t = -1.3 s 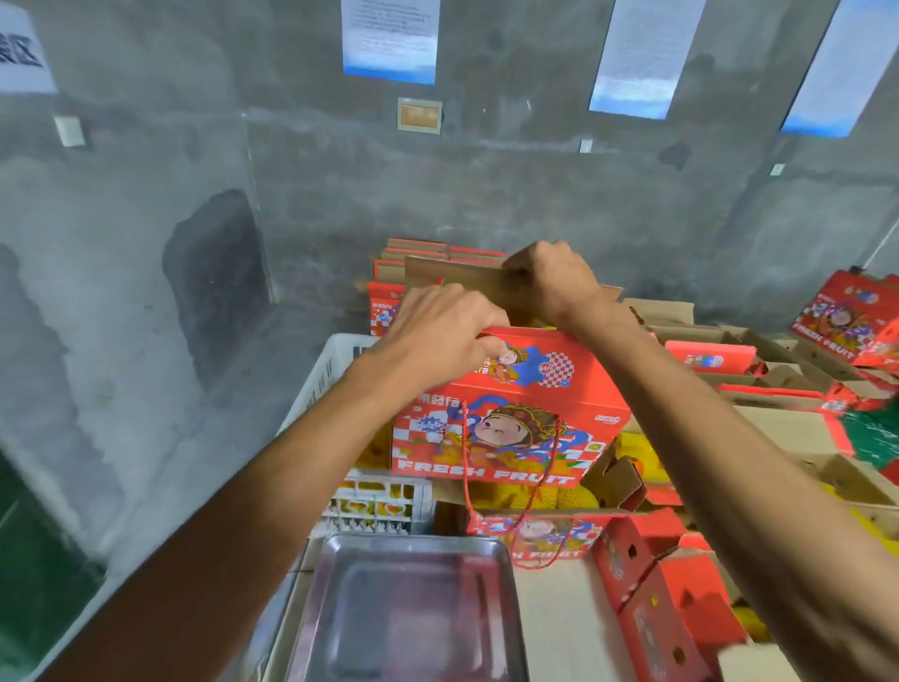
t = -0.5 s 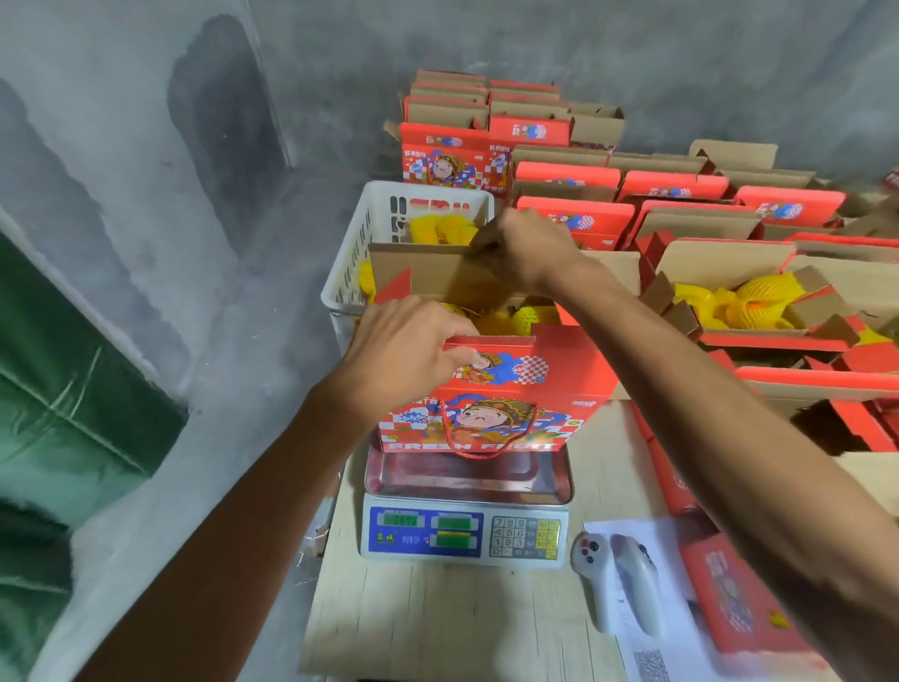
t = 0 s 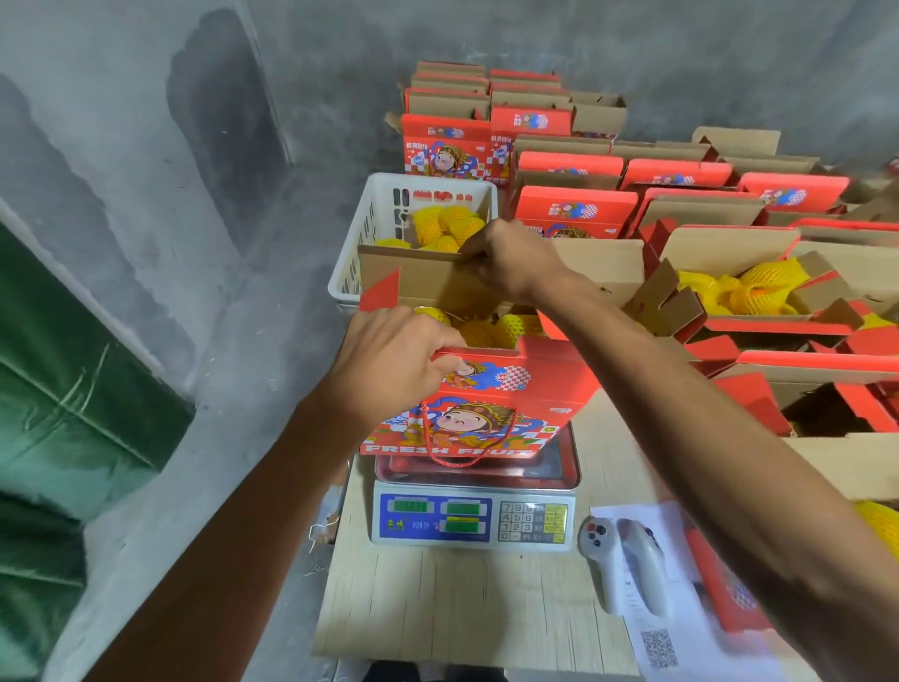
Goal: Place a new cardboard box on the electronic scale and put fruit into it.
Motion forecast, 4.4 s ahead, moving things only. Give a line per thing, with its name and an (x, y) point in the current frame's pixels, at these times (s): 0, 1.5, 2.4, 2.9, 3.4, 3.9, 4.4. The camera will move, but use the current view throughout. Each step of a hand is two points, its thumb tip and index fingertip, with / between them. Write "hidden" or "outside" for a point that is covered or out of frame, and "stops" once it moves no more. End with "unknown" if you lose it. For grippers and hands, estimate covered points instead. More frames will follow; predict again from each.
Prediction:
red cardboard fruit gift box: (472, 380) (495, 415) (494, 389) (487, 393) stops
left hand: (469, 346)/(468, 339) (502, 371)/(491, 370) (488, 366)/(482, 367) (479, 365)/(474, 365) (442, 339)/(441, 334) (350, 337)/(363, 329) (325, 357)/(340, 350)
right hand: (474, 262)/(455, 257) (498, 288)/(481, 274) (498, 284)/(478, 266) (496, 292)/(477, 272) (498, 319)/(493, 328) (470, 320)/(483, 331) (450, 355)/(483, 355)

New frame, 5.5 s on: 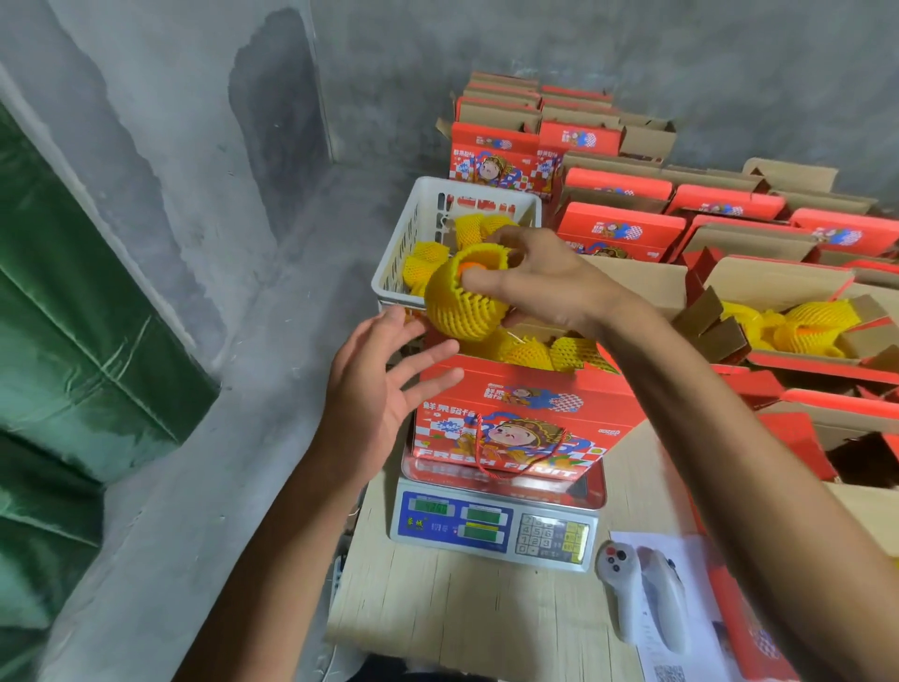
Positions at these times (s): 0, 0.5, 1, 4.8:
orange fruit in yellow foam net: (466, 293) (366, 357) (350, 376) (341, 499)
orange fruit in yellow foam net: hidden (486, 342) (486, 342) (438, 459)
left hand: (398, 313)/(412, 310) (392, 333)/(379, 339) (321, 346)/(349, 350) (337, 455)/(405, 451)
right hand: (454, 279)/(466, 267) (473, 264)/(474, 281) (490, 308)/(502, 317) (491, 431)/(477, 426)

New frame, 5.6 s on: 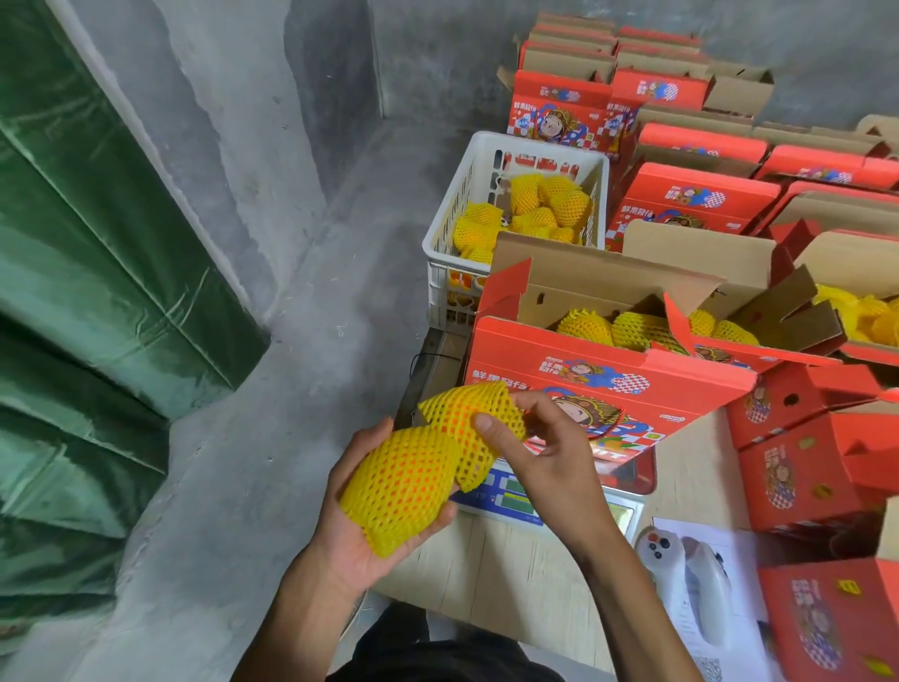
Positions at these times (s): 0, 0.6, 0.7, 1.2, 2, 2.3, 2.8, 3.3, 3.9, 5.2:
orange fruit in yellow foam net: (399, 485) (389, 494) (389, 501) (392, 496) (396, 543) (395, 551) (415, 532) (409, 498) (355, 313) (486, 242)
orange fruit in yellow foam net: (475, 426) (475, 448) (480, 455) (493, 460) (486, 529) (482, 541) (488, 530) (476, 499) (406, 282) (552, 265)
left hand: (403, 437)/(447, 436) (398, 441)/(427, 457) (400, 442)/(432, 461) (408, 437)/(451, 458) (416, 486)/(452, 517) (419, 497)/(447, 525) (424, 479)/(453, 495) (398, 473)/(422, 468) (319, 284)/(367, 286) (501, 244)/(481, 223)
right hand: (485, 417)/(489, 408) (525, 409)/(503, 431) (523, 413)/(504, 425) (501, 452)/(492, 414) (488, 526)/(479, 488) (494, 521)/(490, 489) (489, 509)/(485, 484) (475, 469)/(474, 451) (382, 276)/(406, 273) (541, 250)/(564, 237)

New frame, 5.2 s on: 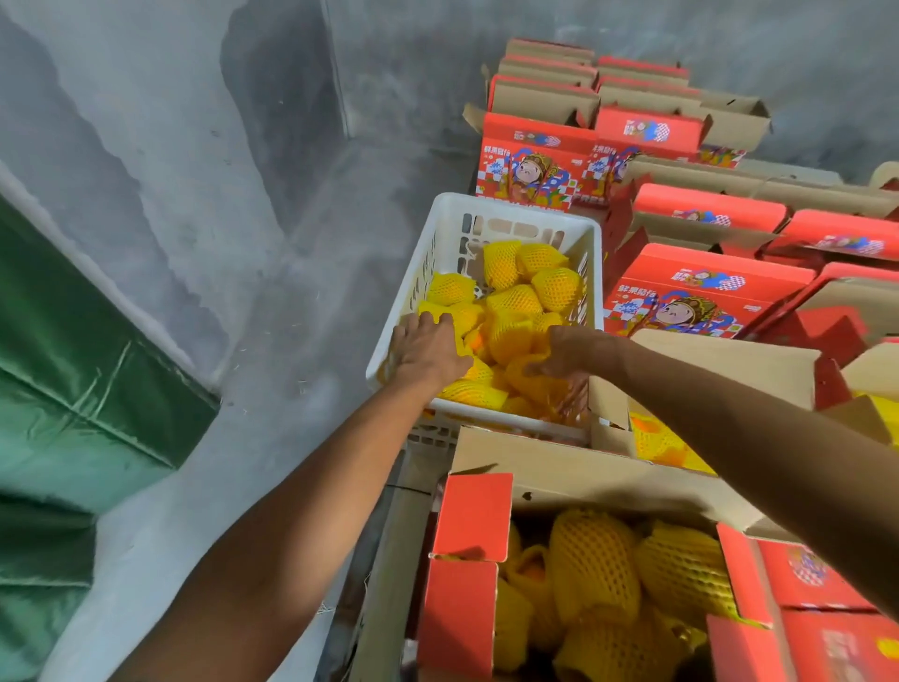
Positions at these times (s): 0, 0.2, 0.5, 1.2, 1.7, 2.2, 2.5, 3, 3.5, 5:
orange fruit in yellow foam net: (593, 565) (593, 565) (593, 565) (597, 584) (601, 597) (603, 591) (604, 588) (607, 582) (561, 561) (476, 318)
orange fruit in yellow foam net: (687, 571) (687, 571) (687, 571) (687, 579) (687, 584) (674, 563) (664, 564) (693, 580) (685, 587) (576, 317)
left hand: (472, 357)/(445, 325) (486, 336)/(473, 323) (532, 376)/(525, 385) outside/(630, 673) (630, 658)/(642, 513) (586, 595)/(602, 537) (589, 590)/(615, 518) (582, 619)/(569, 567) (573, 639)/(582, 480) (496, 365)/(466, 269)
right hand: (524, 368)/(552, 341) (532, 355)/(561, 360) (555, 373)/(556, 386) (647, 625)/(659, 595) (735, 589)/(715, 517) (694, 596)/(694, 511) (703, 580)/(694, 520) (697, 667)/(706, 519) (674, 662)/(741, 564) (551, 346)/(599, 319)

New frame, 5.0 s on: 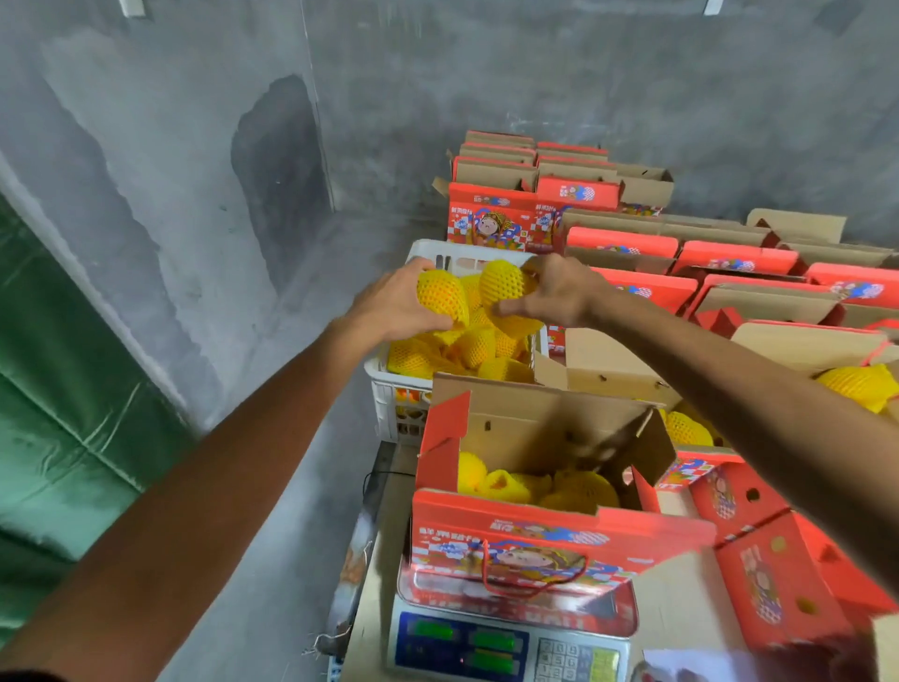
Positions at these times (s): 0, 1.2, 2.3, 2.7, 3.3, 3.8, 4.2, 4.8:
orange fruit in yellow foam net: (468, 472) (468, 472) (468, 472) (468, 472) (450, 474) (433, 482) (476, 476) (496, 470)
left hand: (456, 323)/(435, 269) (473, 351)/(464, 352) (518, 580)/(518, 567) (507, 542)/(493, 534) (499, 544)/(425, 457) (459, 510)/(452, 477) (436, 499)/(446, 481) (453, 504)/(466, 483)
right hand: (490, 306)/(523, 294) (490, 350)/(494, 353) (607, 508)/(583, 471) (600, 521)/(552, 489) (434, 501)/(474, 504) (449, 502)/(473, 506) (443, 470)/(488, 474) (482, 458)/(501, 459)

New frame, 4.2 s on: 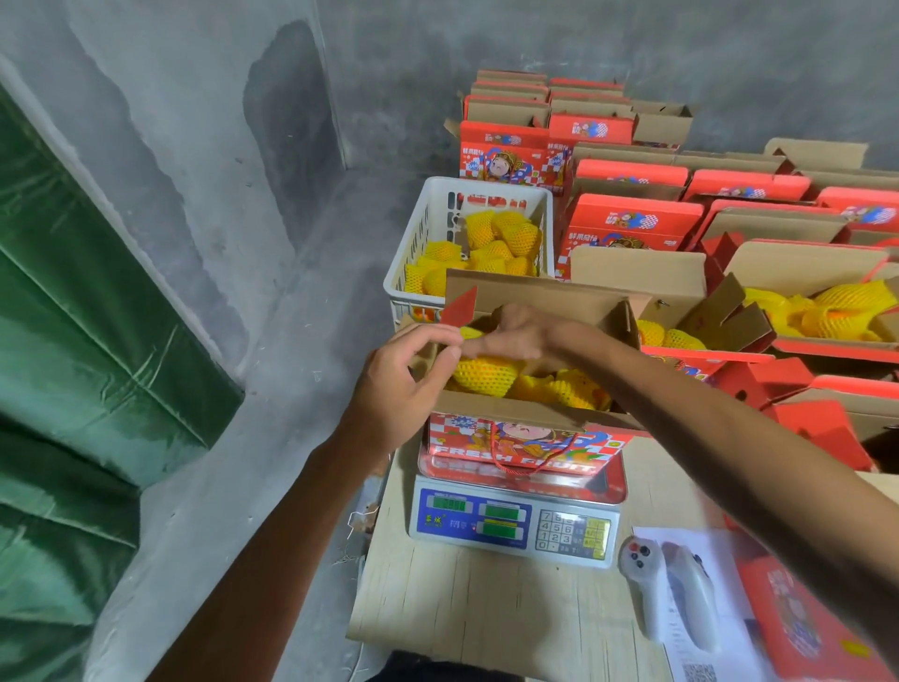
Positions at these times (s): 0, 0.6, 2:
orange fruit in yellow foam net: (485, 367) (502, 358) (515, 278)
left hand: (449, 351)/(458, 340) (463, 354)/(474, 339) (487, 263)/(464, 238)
right hand: (455, 348)/(495, 356) (488, 328)/(505, 341) (490, 242)/(502, 258)

